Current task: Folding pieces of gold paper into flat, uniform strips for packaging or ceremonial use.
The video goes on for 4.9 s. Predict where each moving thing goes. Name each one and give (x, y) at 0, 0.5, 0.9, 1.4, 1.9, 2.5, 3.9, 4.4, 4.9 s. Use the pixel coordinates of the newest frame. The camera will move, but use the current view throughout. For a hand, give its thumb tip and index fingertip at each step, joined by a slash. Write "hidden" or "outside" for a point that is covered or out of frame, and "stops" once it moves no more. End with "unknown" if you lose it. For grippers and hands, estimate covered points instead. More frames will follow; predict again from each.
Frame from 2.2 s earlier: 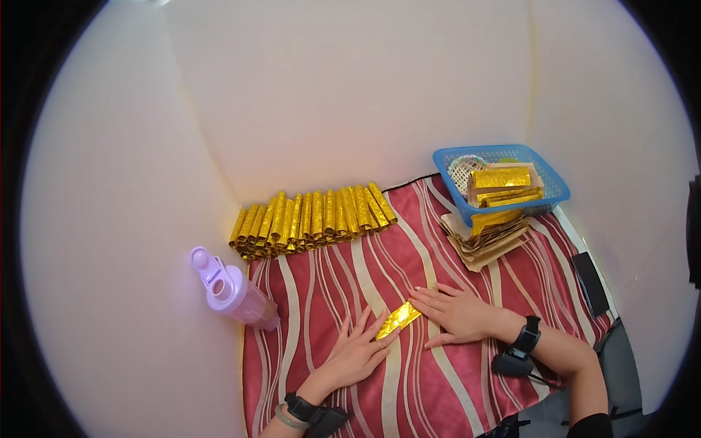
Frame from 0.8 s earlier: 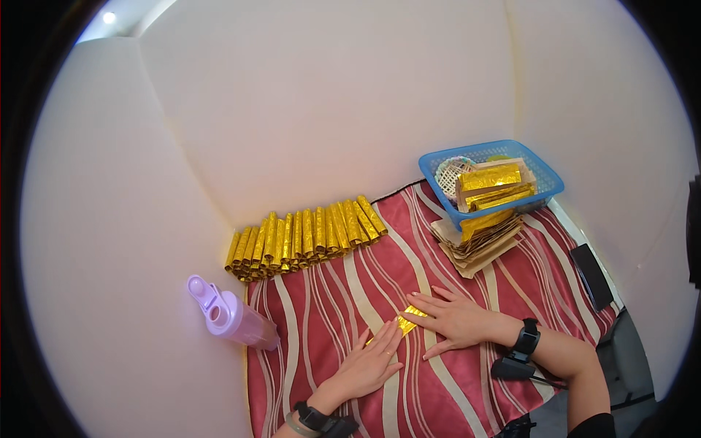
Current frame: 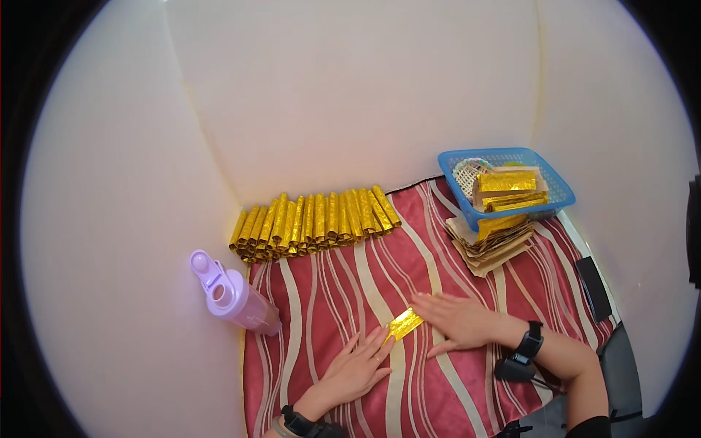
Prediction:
gold foil paper sheet: (400, 327) (411, 317) (400, 318) (402, 318) (403, 318) (406, 321) stops
left hand: (390, 372)/(392, 338) (385, 342)/(385, 331) (369, 325)/(371, 318) (392, 349)/(393, 344) (384, 346)/(383, 341) (383, 344)/(378, 343) (389, 351)/(410, 331) (371, 362)/(388, 342) (376, 348)/(378, 331)
right hand: (426, 359)/(413, 308) (435, 331)/(427, 294) (435, 324)/(427, 317) (442, 325)/(429, 318) (438, 328)/(434, 321) (436, 320)/(438, 313) (451, 335)/(434, 319) (453, 329)/(436, 316) (445, 344)/(438, 337)

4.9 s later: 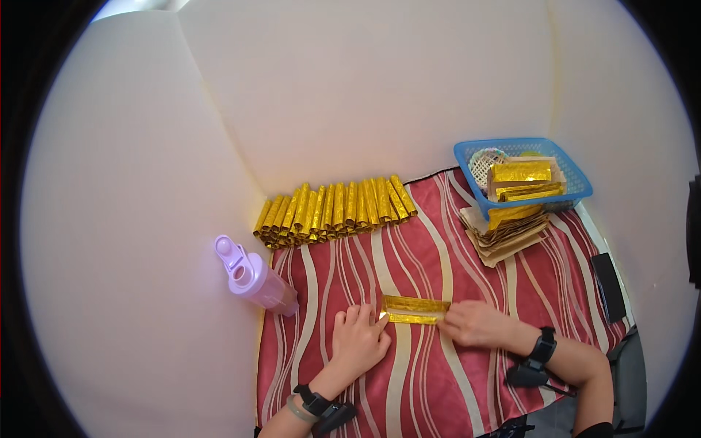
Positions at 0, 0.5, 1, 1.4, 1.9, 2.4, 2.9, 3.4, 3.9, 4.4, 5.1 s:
gold foil paper sheet: (415, 311) (425, 333) (422, 336) (423, 336) (420, 332) stops
left hand: (386, 333)/(389, 316) (416, 335)/(433, 315) (397, 342)/(402, 337) (392, 353)/(392, 348) (397, 354)/(395, 346) (396, 351)/(397, 343) (396, 354)/(409, 338) (396, 356)/(409, 339) (401, 356)/(405, 345) (398, 349)/(400, 338) (394, 341)/(391, 334)
right hand: (453, 333)/(446, 325) (451, 306)/(444, 297) (451, 325)/(447, 317) (457, 333)/(452, 323) (451, 325)/(448, 316) (451, 322)/(451, 314) (451, 323)/(451, 312) (453, 335)/(439, 321) (459, 331)/(442, 322) (452, 322)/(439, 315) (441, 315)/(440, 308)

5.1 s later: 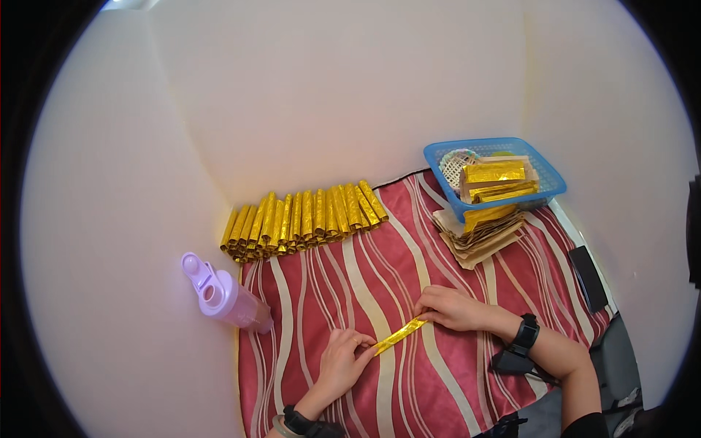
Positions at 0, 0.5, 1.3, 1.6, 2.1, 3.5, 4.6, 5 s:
left hand: (375, 351)/(371, 345) (372, 353)/(371, 346) (381, 357)/(393, 341) (378, 356)/(403, 341) (369, 364)/(401, 345) (376, 378)/(388, 356) (398, 347)/(391, 346) (395, 337)/(395, 331)
right hand: (421, 321)/(419, 314) (425, 328)/(420, 323) (433, 336)/(409, 332) (429, 345)/(408, 332) (432, 362)/(412, 327) unknown

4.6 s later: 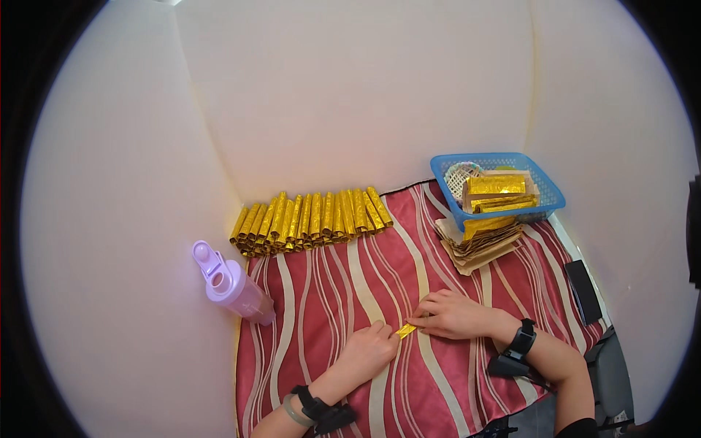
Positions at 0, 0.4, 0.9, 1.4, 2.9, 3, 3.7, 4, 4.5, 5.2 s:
gold foil paper sheet: (403, 332) (402, 328) (404, 330) (413, 315) (413, 366) (416, 369) (416, 391) (416, 390) (417, 390) (426, 386)
left hand: (395, 347)/(387, 345) (392, 336)/(392, 330) (404, 334)/(406, 330) (394, 328)/(397, 331) (401, 335)/(405, 332) (403, 336)/(407, 334) (411, 348)/(407, 353) (413, 349)/(409, 351) (413, 350)/(409, 352) (407, 343)/(414, 345)
right hand: (425, 335)/(410, 323) (424, 325)/(413, 315) (418, 324)/(412, 319) (433, 295)/(429, 299) (423, 331)/(418, 331) (421, 334)/(416, 333) (425, 351)/(420, 353) (422, 353)/(420, 356) (421, 350)/(420, 354) (425, 341)/(418, 346)

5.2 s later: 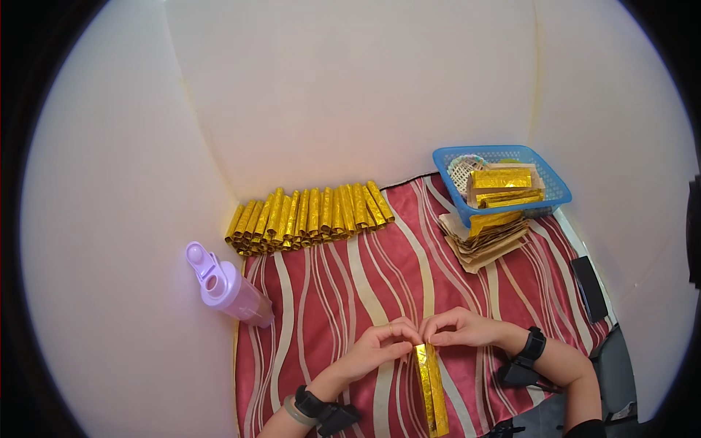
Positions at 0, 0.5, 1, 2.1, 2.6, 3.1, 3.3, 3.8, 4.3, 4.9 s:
gold foil paper sheet: (432, 390) (432, 393) (432, 396) (435, 398) (420, 394) (403, 393) (391, 394) (402, 293) (398, 292) (423, 362)
left hand: (412, 345)/(419, 347) (414, 357)/(411, 357) (414, 360)/(412, 360) (416, 366)/(414, 363) (415, 360)/(410, 359) (416, 350)/(410, 352) (417, 351)/(411, 352) (341, 294)/(350, 297) (357, 295)/(359, 288) (398, 330)/(402, 327)
right hand: (431, 343)/(423, 348) (429, 347)/(421, 352) (430, 350)/(422, 354) (429, 356)/(423, 359) (425, 356)/(419, 357) (425, 354)/(416, 354) (423, 357)/(416, 357) (442, 294)/(438, 289) (439, 303)/(437, 297) (418, 331)/(409, 317)

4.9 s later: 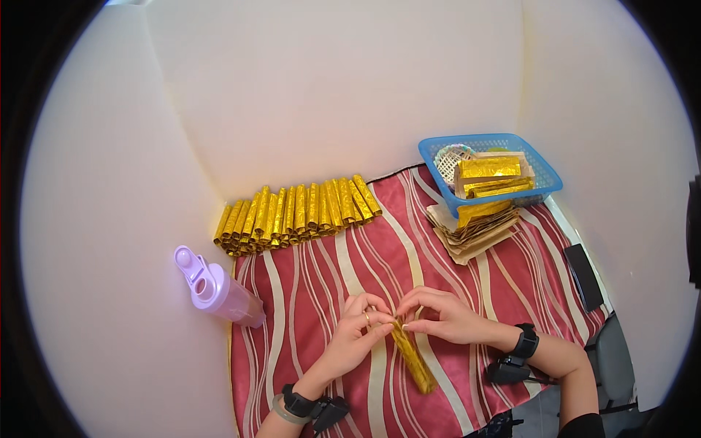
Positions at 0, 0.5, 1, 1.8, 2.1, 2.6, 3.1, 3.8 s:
gold foil paper sheet: (414, 357) (405, 372) (401, 372) (401, 377) (399, 378) (399, 378) (403, 380) (391, 346)
left hand: (387, 326)/(392, 322) (397, 334)/(402, 332) (397, 333)/(401, 332) (402, 336)/(404, 336) (401, 336)/(404, 336) (401, 337)/(405, 336) (404, 340)/(406, 337) (392, 322)/(393, 305)
right hand: (408, 327)/(398, 313) (413, 337)/(414, 334) (415, 336)/(413, 336) (421, 342)/(416, 342) (421, 346)/(418, 346) (420, 347)/(417, 345) (418, 345)/(415, 344) (417, 319)/(414, 318)

